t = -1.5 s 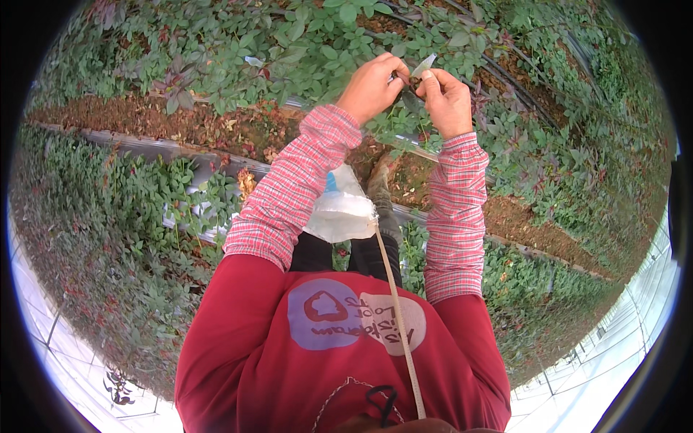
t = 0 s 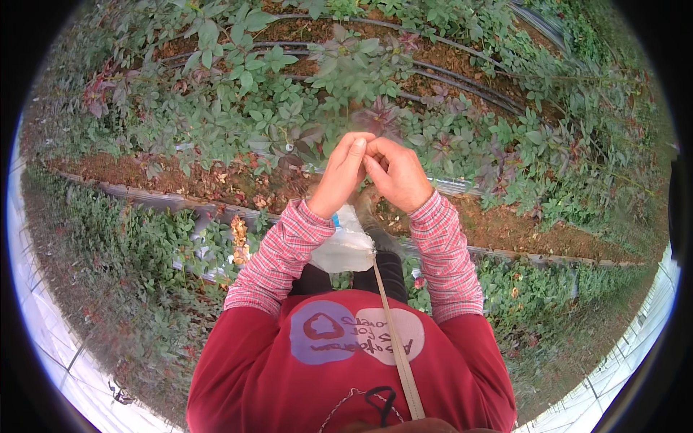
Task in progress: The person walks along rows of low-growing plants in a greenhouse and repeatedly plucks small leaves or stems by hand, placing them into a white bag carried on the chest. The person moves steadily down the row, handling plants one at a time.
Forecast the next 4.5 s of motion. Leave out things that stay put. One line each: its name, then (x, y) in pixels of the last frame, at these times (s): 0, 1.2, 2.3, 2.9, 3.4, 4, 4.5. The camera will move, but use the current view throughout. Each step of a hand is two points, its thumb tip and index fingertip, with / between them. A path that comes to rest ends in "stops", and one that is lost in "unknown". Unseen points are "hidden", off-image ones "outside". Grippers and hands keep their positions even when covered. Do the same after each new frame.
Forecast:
white mesh bud sleeve: hidden (416, 117) (399, 51) (399, 53) (403, 54) (401, 56) (401, 49)
left hand: (364, 139)/(376, 139) (417, 100)/(410, 110) (394, 48)/(396, 49) (395, 62)/(393, 59) stops
right hand: (366, 157)/(368, 153) (422, 108)/(422, 110) (404, 50)/(403, 47) (402, 56)/(400, 51) (404, 60)/(407, 59) (404, 63)/(406, 63) (403, 56)/(402, 56)

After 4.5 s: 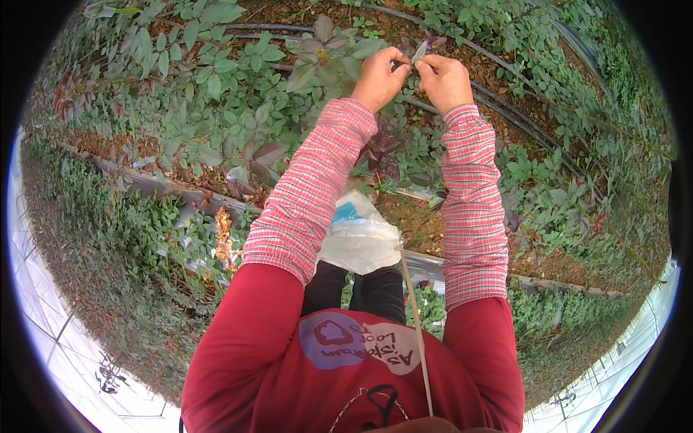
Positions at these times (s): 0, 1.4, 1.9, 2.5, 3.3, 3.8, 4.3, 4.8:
white mesh bud sleeve: (419, 52) hidden (407, 68) (407, 68) hidden hidden hidden hidden
white mesh bud sleeve: hidden hidden hidden (349, 160) (535, 328) (579, 308) (649, 254) (644, 267)
left hand: (409, 67)/(403, 63) (429, 163)/(435, 161) (389, 166)/(396, 152) (352, 135)/(349, 150) (533, 338)/(530, 327) (579, 309)/(579, 305) (650, 256)/(651, 250) (644, 265)/(646, 263)
right hand: (420, 63)/(419, 62) (425, 193)/(424, 191) (398, 157)/(402, 150) (360, 149)/(362, 149) (528, 325)/(526, 325) (579, 314)/(576, 315) (658, 250)/(659, 234) (657, 253)/(654, 247)

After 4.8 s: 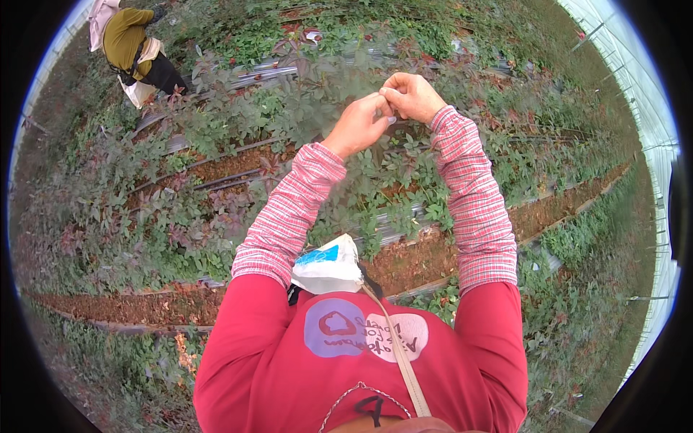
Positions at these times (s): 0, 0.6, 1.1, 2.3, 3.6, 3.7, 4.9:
white mesh bud sleeve: (391, 119) (364, 106) (381, 130) (389, 94) (390, 108) (390, 108) (393, 101)
left hand: (387, 118)/(385, 115) (366, 107)/(363, 105) (376, 135)/(373, 130) (382, 99)/(380, 94) (383, 128)/(383, 124) (384, 128)/(384, 124) (390, 125)/(389, 121)
right hand: (384, 93)/(386, 96) (404, 107)/(404, 94) (373, 136)/(369, 132) (397, 101)/(396, 93) (394, 123)/(399, 123) (394, 125)/(399, 124) (405, 105)/(404, 106)

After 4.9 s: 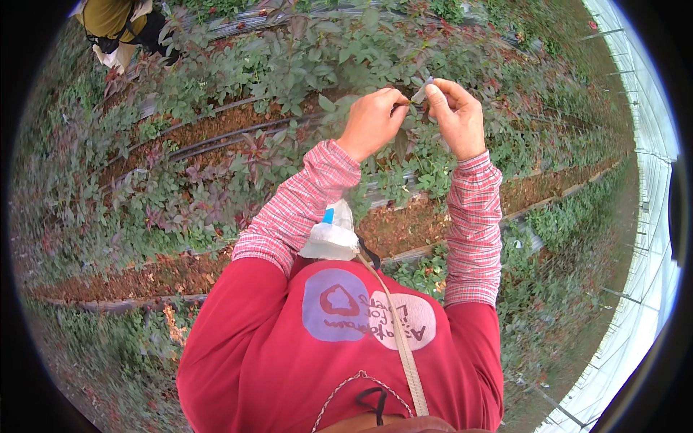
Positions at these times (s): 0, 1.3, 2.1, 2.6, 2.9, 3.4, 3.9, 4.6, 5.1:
white mesh bud sleeve: (422, 90) (404, 75) (404, 75) hidden hidden hidden hidden hidden hidden
white mesh bud sleeve: hidden hidden hidden hidden hidden (582, 193) (590, 173) (581, 137) (579, 139)
left hand: (406, 108)/(404, 102) (341, 105)/(329, 82) (521, 194)/(517, 195) (535, 194)/(533, 190) (554, 197)/(556, 196) (578, 191)/(575, 192) (585, 170)/(581, 173) (577, 135)/(578, 131) (577, 138)/(576, 138)
right hand: (429, 89)/(426, 89) (430, 119)/(430, 108) (516, 202)/(513, 198) (535, 192)/(534, 194) (555, 197)/(555, 200) (578, 195)/(577, 193) (583, 172)/(582, 173) (579, 139)/(580, 136) (577, 136)/(576, 136)

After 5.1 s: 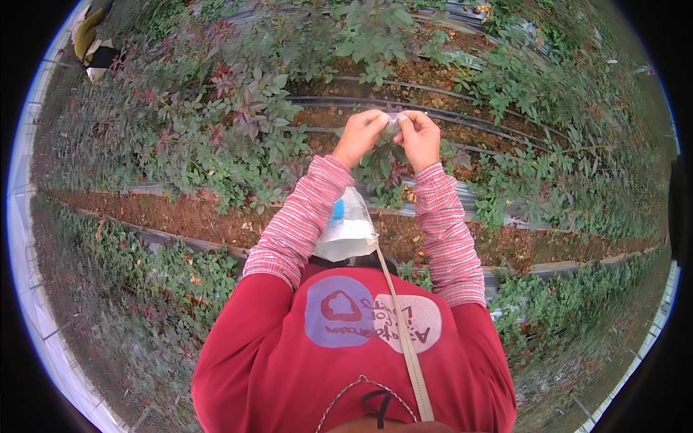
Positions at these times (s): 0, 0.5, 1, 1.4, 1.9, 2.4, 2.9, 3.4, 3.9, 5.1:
white mesh bud sleeve: (392, 121) (390, 115) (388, 109) (407, 107) (412, 111) (375, 111) stops
white mesh bud sleeve: hidden hidden hidden hidden hidden hidden hidden hidden (514, 193) (527, 165)
left hand: (386, 119)/(393, 121) (385, 129)/(384, 124) (389, 129)/(388, 119) (399, 126)/(399, 115) (404, 126)/(403, 113) (364, 145)/(370, 133) (486, 192)/(487, 201) (521, 202)/(523, 196) (521, 186)/(514, 190) (527, 160)/(526, 164)
right hand: (401, 117)/(398, 118) (392, 126)/(391, 118) (394, 121)/(396, 116) (401, 114)/(405, 111) (407, 121)/(411, 115) (380, 169)/(379, 159) (478, 213)/(475, 215) (525, 200)/(526, 198) (519, 189)/(518, 189) (531, 163)/(529, 161)

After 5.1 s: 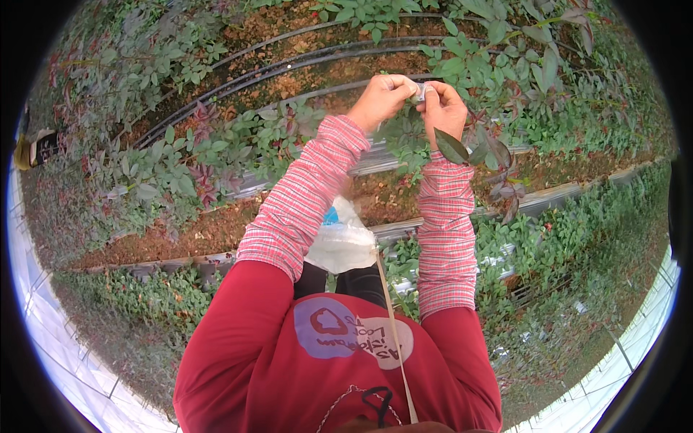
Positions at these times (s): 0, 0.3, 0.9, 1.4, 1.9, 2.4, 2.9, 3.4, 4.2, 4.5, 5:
white mesh bud sleeve: (419, 92) (418, 89) (423, 87) (423, 83) (431, 83) (432, 88) hidden hidden hidden hidden hidden
white mesh bud sleeve: hidden hidden hidden hidden hidden hidden hidden hidden hidden (590, 234) (608, 219)
left hand: (413, 86)/(417, 91) (405, 96)/(408, 91) (410, 100)/(408, 98) (415, 100)/(412, 99) (415, 100)/(413, 98) (409, 98)/(406, 88) (356, 143)/(369, 139) (496, 214)/(495, 221) (576, 227)/(577, 227) (596, 229)/(593, 227) (616, 218)/(608, 217)
right hand: (427, 86)/(423, 85) (425, 93)/(423, 86) (418, 98)/(421, 98) (422, 94)/(422, 93) (425, 86)/(423, 84) (418, 86)/(426, 83) (355, 167)/(353, 159) (473, 238)/(470, 241) (578, 231)/(581, 227) (596, 236)/(597, 231) (611, 221)/(609, 220)

